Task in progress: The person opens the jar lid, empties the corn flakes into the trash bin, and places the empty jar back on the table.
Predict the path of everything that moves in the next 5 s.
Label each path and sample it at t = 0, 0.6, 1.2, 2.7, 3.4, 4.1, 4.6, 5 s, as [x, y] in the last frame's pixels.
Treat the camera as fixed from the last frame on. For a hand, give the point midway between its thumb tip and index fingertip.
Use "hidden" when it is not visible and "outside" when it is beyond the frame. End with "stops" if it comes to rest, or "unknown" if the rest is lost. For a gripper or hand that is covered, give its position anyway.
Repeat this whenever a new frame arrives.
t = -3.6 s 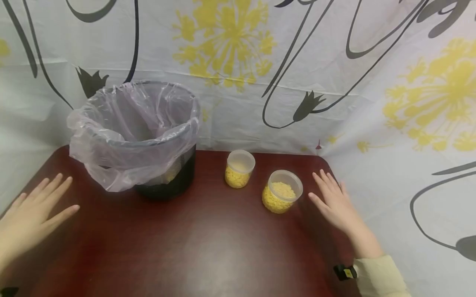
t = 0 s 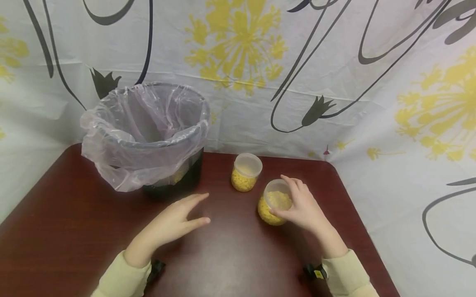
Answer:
wide clear plastic jar of corn flakes: [274, 205] [264, 210] [255, 220] [230, 248] [227, 245] [228, 240] stops
round translucent jar lid: [280, 195] [270, 200] [260, 212] [234, 244] [229, 241] stops
left hand: [213, 206] [224, 210] [235, 216] [235, 246] [230, 244] stops
right hand: [280, 194] [271, 200] [260, 210] [234, 243] [231, 242] [229, 239] [230, 242] [230, 244]

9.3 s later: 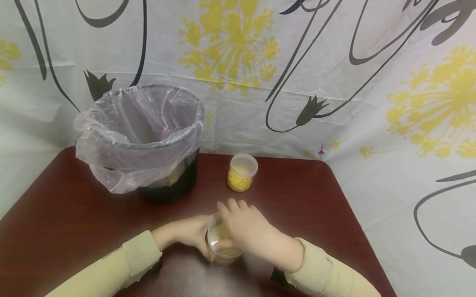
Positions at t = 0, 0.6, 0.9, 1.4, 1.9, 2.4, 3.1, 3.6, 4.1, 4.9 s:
right hand: [223, 226] [225, 234] [225, 236] [226, 239] [226, 240] [227, 241] [221, 237] [223, 240] stops

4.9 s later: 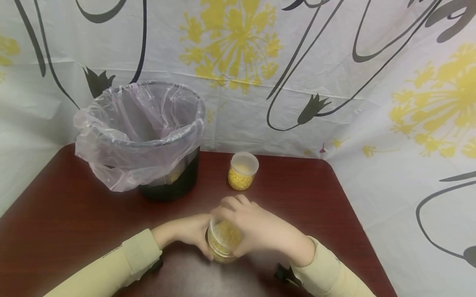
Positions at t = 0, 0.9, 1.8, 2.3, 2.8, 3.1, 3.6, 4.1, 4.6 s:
round translucent jar lid: [229, 230] [255, 210] [271, 210] [276, 212] [277, 216] [278, 219] [279, 222] stops
right hand: [225, 236] [255, 210] [273, 208] [276, 212] [276, 216] [277, 218] stops

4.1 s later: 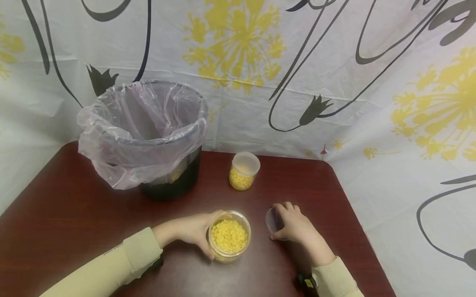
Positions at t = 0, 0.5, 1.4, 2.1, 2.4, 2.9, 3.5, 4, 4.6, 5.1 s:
wide clear plastic jar of corn flakes: [229, 236] [229, 236] [225, 237] [214, 222] [209, 215] [203, 210] [187, 201] [178, 195] [171, 185] [160, 177]
left hand: [227, 237] [228, 237] [226, 236] [214, 222] [209, 216] [202, 210] [185, 201] [177, 197] [170, 188] [160, 180]
right hand: [275, 221] [276, 221] [270, 191] [265, 160] [260, 152] [250, 139] [238, 126] [227, 120] [208, 118] [205, 116]

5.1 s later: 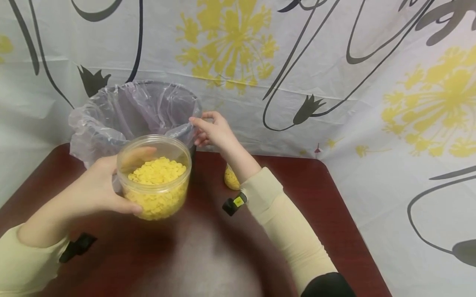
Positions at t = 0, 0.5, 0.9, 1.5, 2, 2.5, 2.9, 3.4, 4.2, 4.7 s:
wide clear plastic jar of corn flakes: [155, 177] [151, 170] [145, 165] [127, 146] [112, 124] [105, 105] [102, 93] [103, 86] [107, 80] [110, 83]
left hand: [154, 181] [149, 174] [145, 167] [128, 150] [114, 128] [107, 109] [105, 100] [105, 94] [101, 84] [105, 86]

